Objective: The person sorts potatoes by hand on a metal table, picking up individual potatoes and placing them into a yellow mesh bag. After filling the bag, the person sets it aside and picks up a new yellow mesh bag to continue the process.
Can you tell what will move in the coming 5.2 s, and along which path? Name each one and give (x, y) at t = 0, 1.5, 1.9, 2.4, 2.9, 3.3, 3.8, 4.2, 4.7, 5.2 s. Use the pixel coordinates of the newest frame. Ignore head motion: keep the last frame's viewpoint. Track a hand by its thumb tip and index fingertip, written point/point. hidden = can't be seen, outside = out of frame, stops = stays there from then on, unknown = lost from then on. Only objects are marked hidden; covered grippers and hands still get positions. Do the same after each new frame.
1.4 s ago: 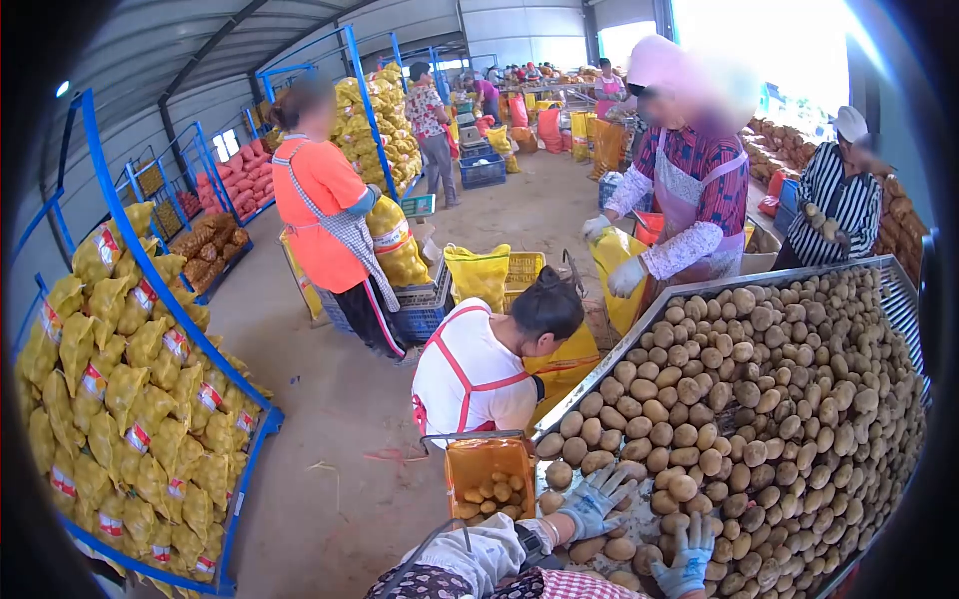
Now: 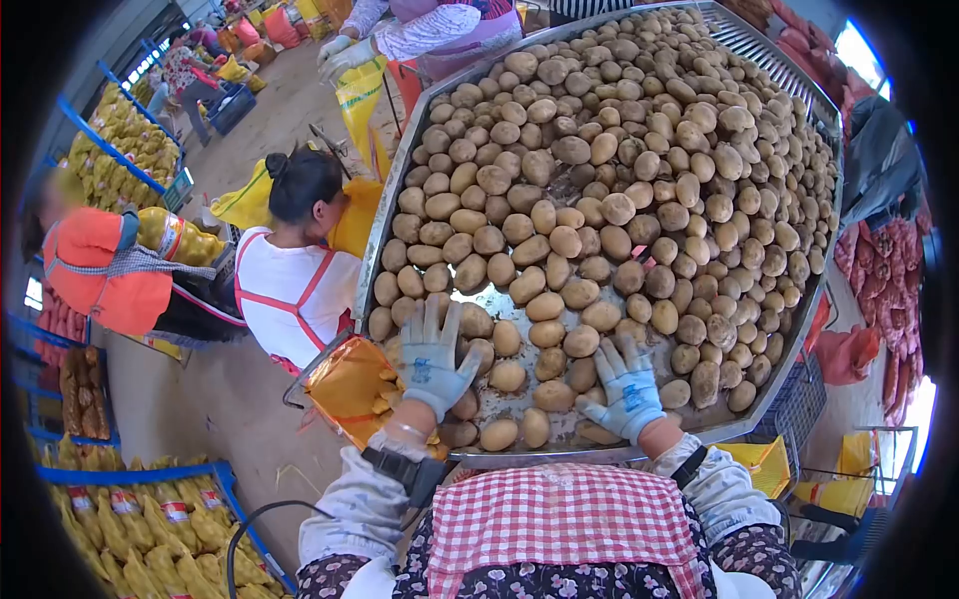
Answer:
pale oval potato: hidden hidden hidden hidden hidden (670, 333) (670, 333) (665, 330) (709, 348) (714, 356)
left hand: (478, 352)/(455, 303) (566, 414)/(561, 372) (556, 381)/(543, 336) (595, 367)/(582, 317) (516, 400)/(490, 350) (586, 386)/(593, 337) (554, 413)/(556, 376) (565, 386)/(558, 352) (578, 349)/(576, 302) (571, 361)/(575, 317)
right hand: (589, 396)/(601, 349) (675, 401)/(704, 361) (651, 403)/(683, 352) (658, 404)/(687, 353) (669, 396)/(698, 355) (722, 378)/(719, 366) (708, 373)/(707, 370) (662, 337)/(665, 305) (727, 329)/(710, 318) (651, 409)/(673, 364)

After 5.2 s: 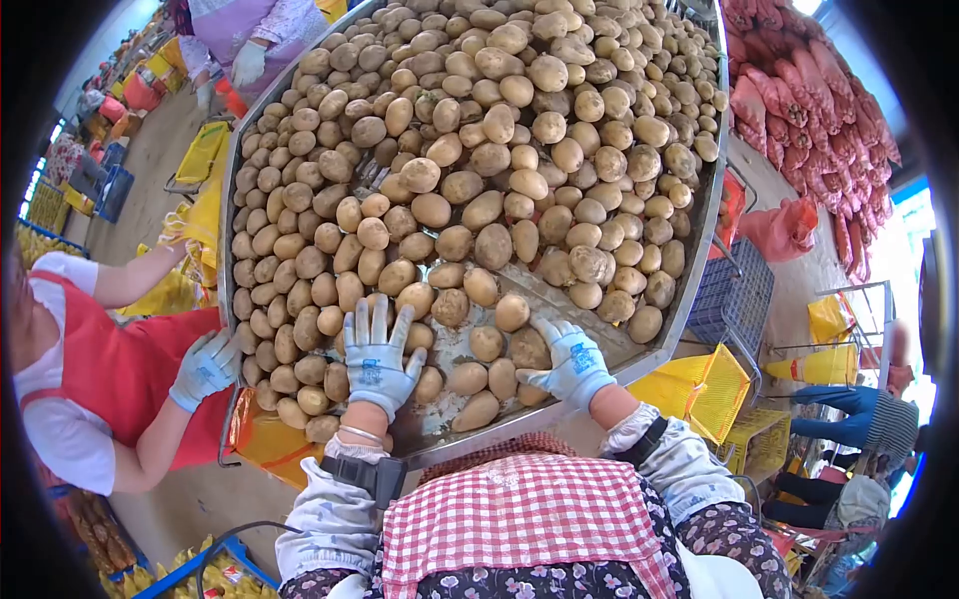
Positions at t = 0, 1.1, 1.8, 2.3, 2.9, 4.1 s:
pale oval potato: (586, 295) (576, 301) (583, 310) (606, 365) (625, 335) hidden
left hand: (418, 352)/(403, 308) (411, 356)/(387, 311) (398, 353)/(371, 316) (404, 344)/(384, 298) (453, 366)/(442, 315) (391, 356)/(360, 318)
right hand: (526, 376)/(537, 319) (573, 319)/(595, 279) (604, 299)/(569, 288) (608, 339)/(585, 352) (634, 290)/(610, 307) (536, 155)/(533, 126)

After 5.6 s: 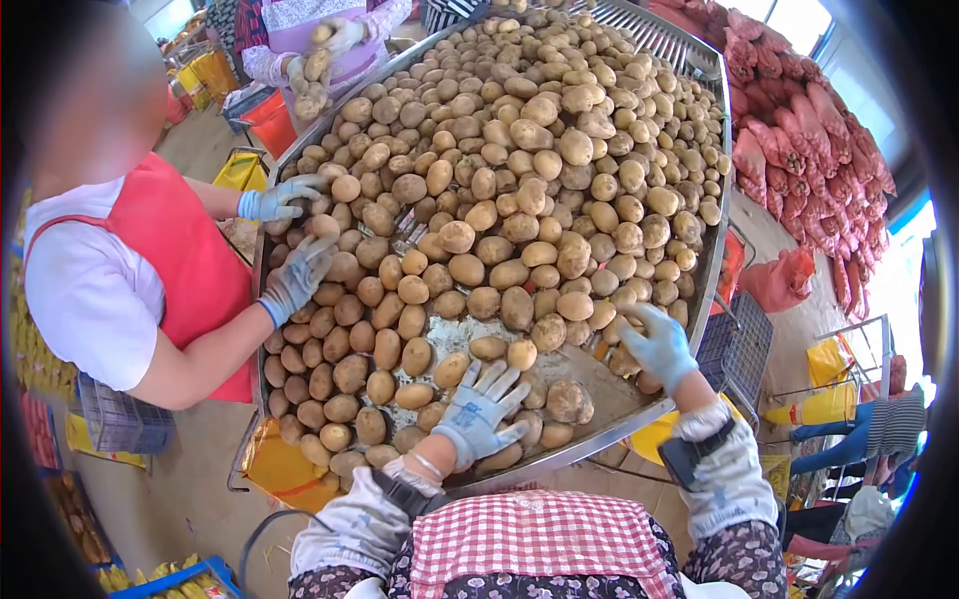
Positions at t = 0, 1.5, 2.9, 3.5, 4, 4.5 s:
smooth oval potato: hidden hidden hidden (558, 294) (570, 356) (728, 409)
pair of small potatoes: hidden hidden (379, 414) (390, 414) (396, 429) (510, 392)
left hand: (519, 422)/(522, 379) (555, 417)/(526, 357) (330, 400)/(376, 375) (345, 391)/(400, 378) (352, 404)/(408, 392) (468, 364)/(519, 355)
right hand: (621, 325)/(622, 310) (556, 349)/(508, 358) (492, 288)/(511, 266) (570, 277)/(532, 284) (587, 323)/(550, 331) (738, 389)/(728, 382)

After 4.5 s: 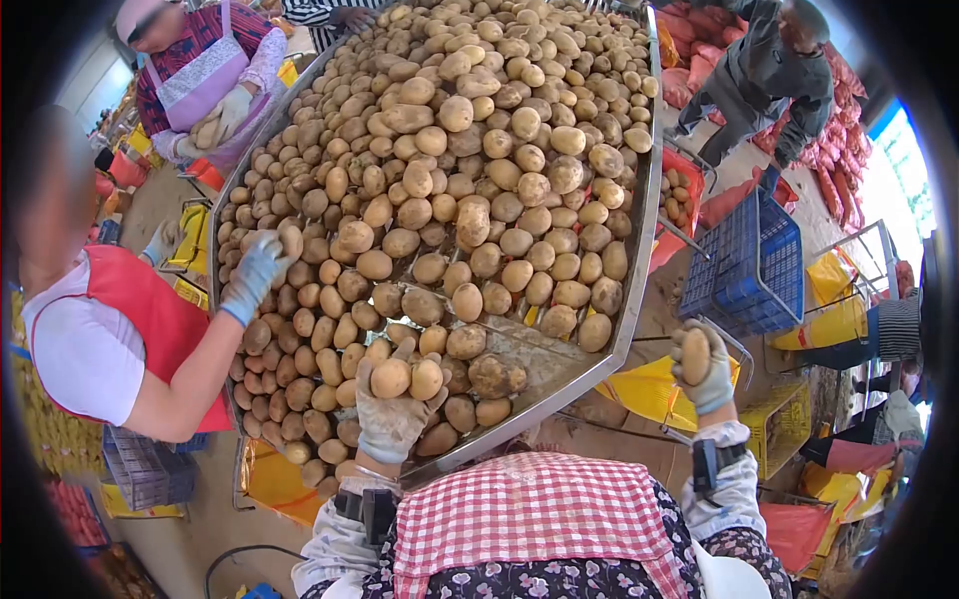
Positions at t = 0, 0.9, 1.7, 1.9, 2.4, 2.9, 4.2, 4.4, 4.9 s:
large round brown potato: hidden hidden (411, 308) (409, 307) (420, 285) (423, 318) (421, 335) (433, 340) (435, 310)
smooth oval potato: (694, 356) (750, 316) hidden hidden hidden hidden hidden hidden hidden
left hand: (357, 360)/(411, 341) (436, 332)/(401, 294) (361, 423)/(341, 398) (378, 400)/(354, 371) (402, 372)/(382, 336) (451, 338)/(397, 286) (453, 355)/(410, 308) (458, 361)/(415, 313) (405, 356)/(372, 320)
right hand: (703, 331)/(688, 326) (766, 293)/(744, 291) (465, 370)/(444, 336) (417, 326)/(410, 292) (451, 255)/(403, 261) (450, 307)/(425, 295) (423, 328)/(412, 305) (439, 305)/(426, 306) (461, 301)/(441, 278)

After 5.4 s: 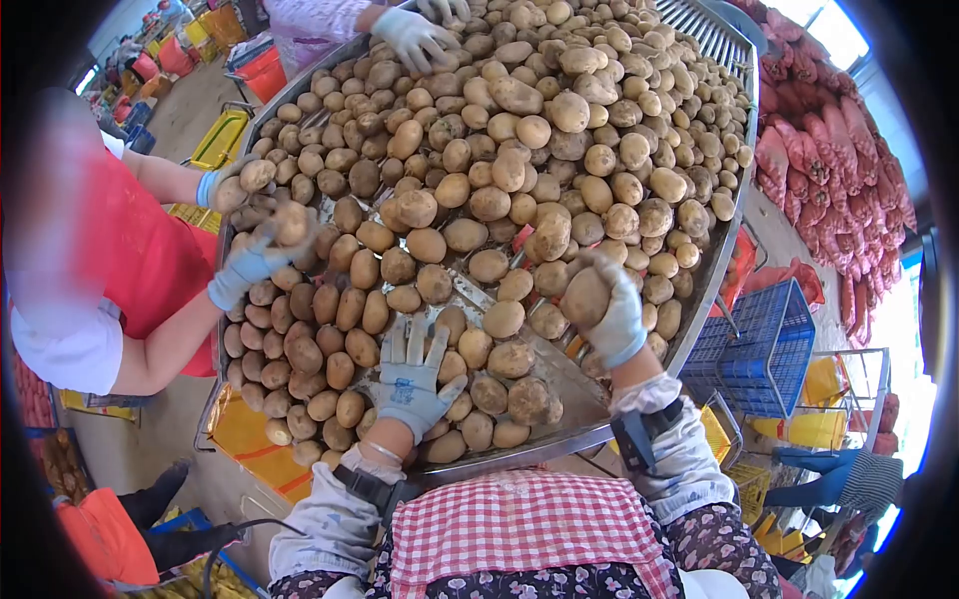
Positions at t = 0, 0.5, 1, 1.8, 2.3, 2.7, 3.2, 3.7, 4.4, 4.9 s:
large knobby potato: (533, 401) (533, 401) (533, 401) (533, 401) (533, 401) (533, 401) (533, 401) (521, 386) (462, 348) (455, 336)
large round brown potato: (586, 298) (574, 278) (561, 383) (549, 417) (618, 425) (689, 483) (600, 402) (568, 425) (561, 383) (535, 382)
mottled tan potato: (551, 234) (545, 252) (481, 335) (513, 374) (611, 375) (701, 458) hidden hidden hidden hidden
left hand: (459, 380)/(442, 327) (440, 385)/(428, 337) (461, 311)/(496, 301) (506, 335)/(533, 337) (517, 371)/(523, 330) (464, 312)/(459, 267) (435, 352)/(433, 308) (503, 414)/(497, 344) (424, 349)/(470, 337) (435, 348)/(450, 332)
right hand: (599, 265)/(579, 247) (547, 270)/(557, 226) (566, 326)/(523, 345) (541, 344)/(498, 368) (649, 360)/(593, 375) (724, 463)/(698, 450) (586, 404)/(582, 394) (534, 398)/(520, 396) (556, 339)/(544, 341) (469, 367)/(481, 339)

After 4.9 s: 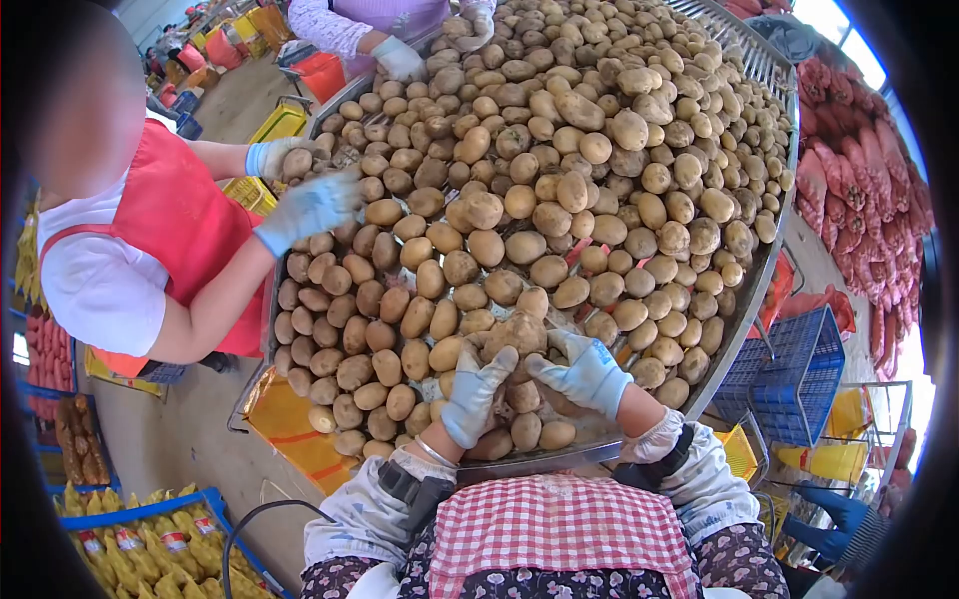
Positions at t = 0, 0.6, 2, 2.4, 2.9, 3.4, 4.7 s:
large knobby potato: (517, 335) (494, 335) (504, 380) (507, 368) (513, 368) (495, 370) (725, 492)
large round brown potato: (591, 384) (561, 379) (552, 409) (545, 410) (544, 417) (525, 433) (712, 503)
left hand: (501, 344)/(513, 331) (456, 325)/(506, 327) (476, 341)/(498, 335) (498, 361)/(497, 336) (524, 396)/(507, 334) (481, 347)/(495, 321) (494, 371)/(480, 327)
right hand: (531, 365)/(541, 341) (561, 330)/(554, 300) (515, 402)/(526, 351) (520, 379)/(522, 348) (539, 350)/(510, 344) (512, 399)/(518, 340) (748, 479)/(729, 471)

